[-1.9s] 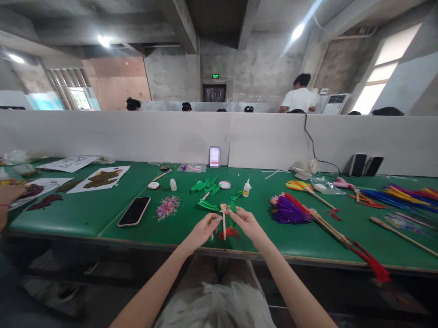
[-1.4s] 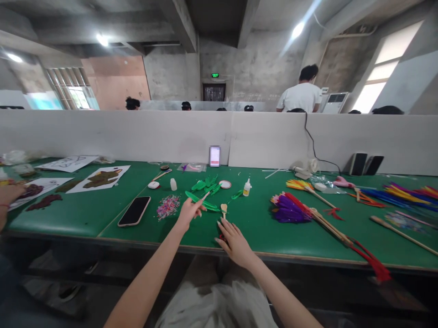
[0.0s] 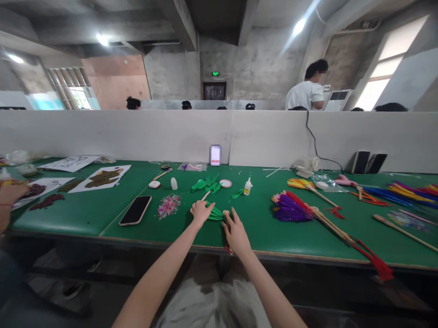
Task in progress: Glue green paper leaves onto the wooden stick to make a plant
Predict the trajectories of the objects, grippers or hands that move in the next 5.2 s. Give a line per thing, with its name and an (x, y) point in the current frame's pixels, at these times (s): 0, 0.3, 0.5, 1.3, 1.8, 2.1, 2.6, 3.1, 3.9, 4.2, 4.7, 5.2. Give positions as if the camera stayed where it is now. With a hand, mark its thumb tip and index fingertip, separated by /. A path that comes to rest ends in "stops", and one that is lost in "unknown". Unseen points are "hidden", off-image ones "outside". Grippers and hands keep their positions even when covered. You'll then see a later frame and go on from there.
left hand: (215, 205)/(210, 212) (212, 203)/(206, 212) (207, 200)/(207, 209) (210, 205)/(207, 204) (207, 204)/(205, 204) (205, 203)/(206, 205) (209, 203)/(208, 206) (211, 205)/(209, 205) stops

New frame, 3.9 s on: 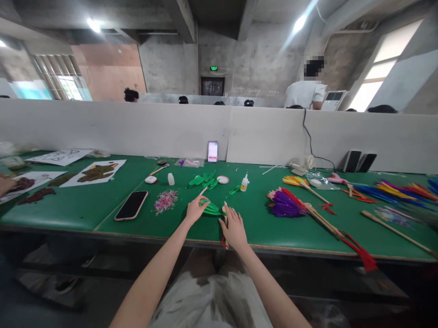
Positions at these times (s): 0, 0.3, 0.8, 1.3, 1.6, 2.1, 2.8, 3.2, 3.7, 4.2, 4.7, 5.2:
left hand: (210, 202)/(208, 201) (209, 201)/(207, 202) (208, 200)/(207, 200) (208, 200)/(208, 200) (207, 201)/(207, 201) (208, 201)/(208, 201) (206, 199)/(207, 200) (215, 220)/(212, 221) (228, 228)/(229, 216) (226, 229)/(227, 218) (195, 194)/(204, 204) (209, 198)/(210, 201)
right hand: (222, 219)/(225, 206) (222, 219)/(225, 206) (222, 219)/(223, 208) (223, 220)/(222, 209) (223, 220)/(221, 210) (222, 219)/(221, 210) (223, 219)/(221, 210) (224, 217)/(223, 206) (239, 210)/(239, 205) (222, 202)/(222, 206) (225, 205)/(223, 207) (226, 209)/(225, 211)

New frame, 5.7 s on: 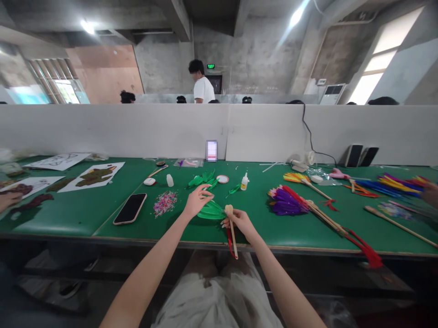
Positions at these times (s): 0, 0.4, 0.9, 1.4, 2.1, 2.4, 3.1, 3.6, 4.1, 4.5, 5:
left hand: (213, 197)/(210, 187) (215, 197)/(212, 190) (217, 203)/(213, 206) (218, 205)/(213, 207) (218, 204)/(214, 207) (218, 204)/(214, 207) (219, 206)/(216, 209) (219, 207)/(216, 208) (213, 198)/(214, 205) (210, 198)/(213, 204) (216, 203)/(213, 208)
right hand: (225, 211)/(225, 214) (227, 211)/(225, 214) (227, 210)/(225, 213) (231, 204)/(225, 212) (228, 210)/(225, 212) stops

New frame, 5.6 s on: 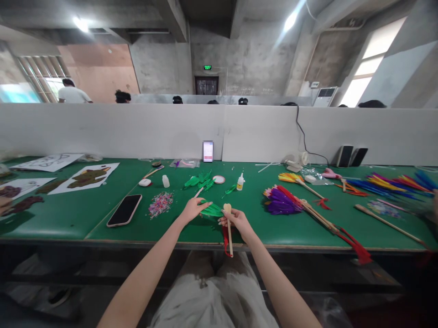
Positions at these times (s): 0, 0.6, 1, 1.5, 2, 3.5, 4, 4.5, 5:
left hand: (213, 204)/(208, 209) (213, 204)/(208, 209) (206, 197)/(207, 202) (216, 199)/(222, 204) (221, 201)/(222, 199) stops

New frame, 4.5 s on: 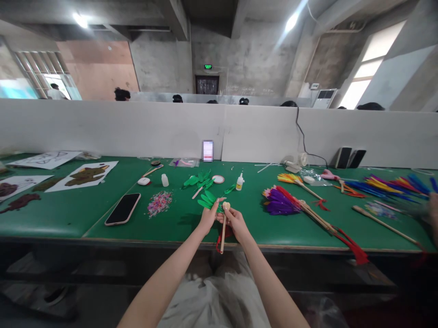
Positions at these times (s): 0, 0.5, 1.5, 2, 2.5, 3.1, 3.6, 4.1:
wooden stick with green leaves and red tassel: (225, 214) (226, 214) (219, 204) (217, 205) stops
left hand: (220, 201)/(223, 200) (220, 200)/(222, 199) (223, 218)/(221, 232) (224, 229)/(227, 240) unknown
right hand: (224, 209)/(220, 208) (222, 209)/(220, 209) (220, 195)/(218, 200) (215, 210)/(225, 196) (213, 211)/(223, 195) (219, 203)/(226, 193) (222, 199)/(227, 193) (224, 191)/(228, 186)

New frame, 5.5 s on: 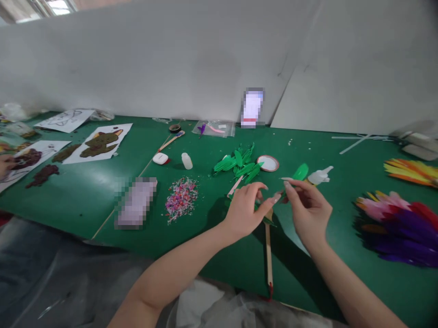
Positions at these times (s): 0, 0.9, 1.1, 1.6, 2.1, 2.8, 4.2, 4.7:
green paper leaf: (296, 178) (295, 194) (285, 196) (284, 186) (308, 205) (307, 211) (304, 204) (309, 206)
left hand: (275, 200)/(270, 191) (252, 190)/(253, 180) (254, 194)/(255, 190) (262, 176)/(263, 183) (267, 197)/(264, 198) (263, 196)/(263, 201) (263, 200)/(267, 197) (213, 193)/(206, 172)
right hand: (288, 186)/(288, 182) (295, 186)/(293, 182) (288, 190)/(288, 186) (291, 187)/(284, 187) (285, 195)/(284, 215) (284, 199)/(284, 219) (281, 194)/(281, 212) (281, 191)/(285, 210)

